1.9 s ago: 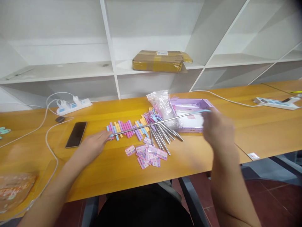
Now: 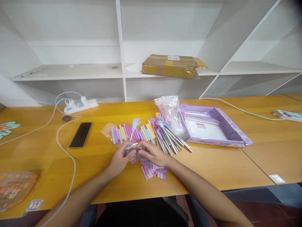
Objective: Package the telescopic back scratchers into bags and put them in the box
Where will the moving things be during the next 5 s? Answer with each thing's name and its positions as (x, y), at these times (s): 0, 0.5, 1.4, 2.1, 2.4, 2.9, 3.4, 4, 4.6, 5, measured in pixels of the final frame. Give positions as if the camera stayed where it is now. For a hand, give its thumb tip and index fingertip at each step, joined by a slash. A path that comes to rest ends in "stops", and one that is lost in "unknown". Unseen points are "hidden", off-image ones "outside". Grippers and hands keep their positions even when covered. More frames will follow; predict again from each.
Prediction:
blue telescopic back scratcher: (131, 136) (144, 139) (146, 133) (154, 154) (150, 153) (152, 141) (144, 140) (145, 139) (139, 146) (128, 138)
clear plastic bag: (122, 140) (126, 142) (100, 134) (121, 142) (112, 137) (102, 140) (95, 140) (90, 135) (99, 133) (92, 132)
left hand: (135, 151)/(135, 148) (134, 151)/(134, 154) (107, 130)/(109, 133) (131, 150)/(124, 147) (128, 145)/(119, 145) (134, 162)/(133, 163) (124, 141)/(123, 146) (119, 138)/(119, 141) (130, 146)/(130, 145) (118, 134)/(118, 135)
right hand: (139, 150)/(137, 150) (146, 136)/(145, 139) (149, 138)/(146, 132) (145, 145)/(142, 147) (141, 147)/(141, 152) (142, 142)/(144, 149) (144, 143)/(141, 141) (146, 141)/(146, 144) (141, 148)/(140, 148) (144, 144)/(141, 145)

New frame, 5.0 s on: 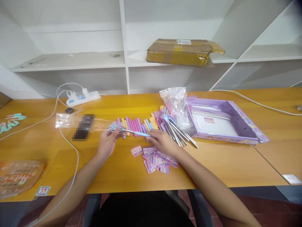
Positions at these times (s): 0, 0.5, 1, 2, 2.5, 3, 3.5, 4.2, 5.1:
blue telescopic back scratcher: (131, 131) (126, 132) (128, 135) (124, 133) (123, 129) (123, 130) (125, 130) (128, 134) (138, 168)
clear plastic bag: (93, 125) (106, 127) (116, 128) (121, 128) (120, 126) (120, 126) (121, 126) (124, 128) (138, 167)
left hand: (119, 127)/(120, 128) (127, 133)/(128, 133) (127, 133)/(129, 134) (140, 149)/(139, 152) (137, 144)/(137, 145) (138, 145)/(138, 145) (142, 153)/(140, 152) (142, 152)/(141, 154) (136, 142)/(136, 133)
right hand: (147, 137)/(144, 138) (145, 140)/(140, 136) (147, 148)/(141, 141) (139, 156)/(143, 148) (146, 149)/(143, 149) (144, 153)/(140, 152) (141, 150)/(142, 144) (141, 148)/(148, 152) (137, 172)/(141, 173)

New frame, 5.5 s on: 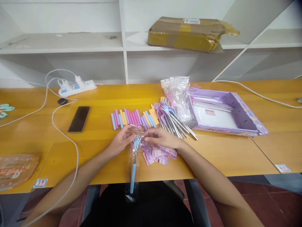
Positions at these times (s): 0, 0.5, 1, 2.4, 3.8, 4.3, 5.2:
blue telescopic back scratcher: (134, 163) (129, 170) (129, 172) (133, 171) (133, 170) stops
clear plastic bag: (134, 163) (129, 168) (129, 169) (132, 168) (133, 167) (132, 167) (134, 165)
pink label card: hidden (148, 142) (138, 150) (137, 130) (136, 134) (135, 134) (138, 135)
left hand: (135, 134)/(136, 128) (127, 128)/(128, 135) (129, 128)/(129, 133) (134, 133)/(135, 131) (134, 135)/(137, 131) (135, 136)/(136, 131) (140, 146)/(140, 139)
right hand: (144, 140)/(144, 142) (147, 147)/(148, 141) (145, 145)/(136, 143) (145, 132)/(137, 124) (145, 134)/(137, 127) (144, 139)/(136, 137) (142, 138)/(139, 129)

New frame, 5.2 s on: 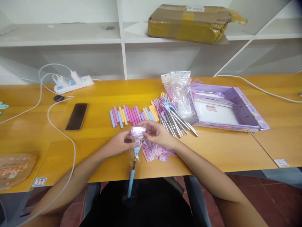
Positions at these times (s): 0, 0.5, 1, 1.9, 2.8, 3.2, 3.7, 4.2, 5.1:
blue telescopic back scratcher: (134, 168) (151, 127) (199, 103) (201, 105) stops
clear plastic bag: (134, 165) (149, 121) (198, 100) (199, 103) stops
pink label card: (138, 132) (139, 90) (198, 81) (196, 84) stops
blue handle grip: (112, 119) (112, 119) (112, 119) (110, 118) (112, 114) (128, 125) (130, 128) (130, 127) (134, 133)
blue telescopic back scratcher: (174, 115) (174, 115) (174, 115) (174, 115) (175, 117) (194, 107) (165, 117) (162, 117) (149, 128)
left hand: (140, 144)/(139, 137) (123, 124)/(127, 121) (128, 127)/(131, 129) (115, 120)/(113, 116) (112, 117)/(110, 115) (128, 127)/(129, 125) (130, 130)/(132, 127) (128, 129)/(133, 125) (129, 135)/(138, 131)
right hand: (142, 135)/(139, 126) (150, 132)/(147, 125) (201, 101)/(199, 98) (194, 97)/(193, 105) (170, 112)/(174, 112) (199, 97)/(196, 103) (168, 110)/(165, 113) (168, 108)/(165, 114) (149, 126)/(140, 131)

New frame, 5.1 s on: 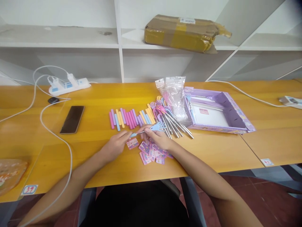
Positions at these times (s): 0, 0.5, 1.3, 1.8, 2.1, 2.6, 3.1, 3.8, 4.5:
blue handle grip: (132, 136) (129, 133) (107, 138) (94, 141) (97, 142) (134, 137) (128, 141) (88, 147) (102, 144)
blue telescopic back scratcher: (146, 131) (143, 130) (141, 130) (154, 136) (161, 135) (146, 135) (138, 140) (152, 142) (161, 137)
left hand: (127, 138)/(135, 134) (130, 134)/(133, 132) (96, 132)/(99, 130) (94, 144)/(95, 141) (91, 146)/(97, 140) (126, 139)/(134, 135) (124, 142)/(125, 144) (87, 149)/(89, 147) (95, 146)/(104, 141)
right hand: (146, 129)/(137, 134) (143, 132)/(137, 129) (191, 128)/(180, 124) (225, 137)/(210, 126) (225, 133)/(219, 126) (167, 133)/(162, 129) (153, 142)/(149, 141) (220, 141)/(212, 132) (217, 132)/(211, 131)

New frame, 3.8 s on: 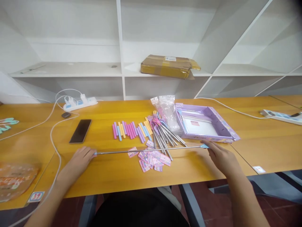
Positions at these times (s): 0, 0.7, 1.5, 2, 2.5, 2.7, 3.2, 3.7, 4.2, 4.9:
blue handle grip: (94, 154) (107, 151) hidden hidden (96, 146) (97, 145) (126, 140) (127, 135) (126, 138) (128, 143)
blue telescopic back scratcher: (151, 149) (158, 144) (137, 153) (143, 141) (151, 143) (155, 142) (143, 134) (136, 126) (133, 129) (133, 132)
clear plastic bag: hidden hidden hidden hidden hidden hidden hidden (167, 106) (169, 110) (137, 120)
left hand: (94, 155)/(94, 154) (101, 152)/(108, 148) (128, 156)/(133, 151) (96, 144)/(98, 144) (96, 148)/(97, 146) (95, 147)/(100, 144) (122, 143)/(127, 139) (126, 137)/(128, 133) (126, 139)/(127, 134) (135, 144)/(136, 143)
right hand: (211, 148)/(203, 141) (207, 141)/(202, 140) (151, 152)/(147, 151) (193, 141)/(185, 136) (207, 145)/(203, 140) (210, 144)/(206, 139) (166, 133)/(161, 128) (165, 117)/(168, 115) (175, 120)/(177, 117) (147, 129)/(151, 129)

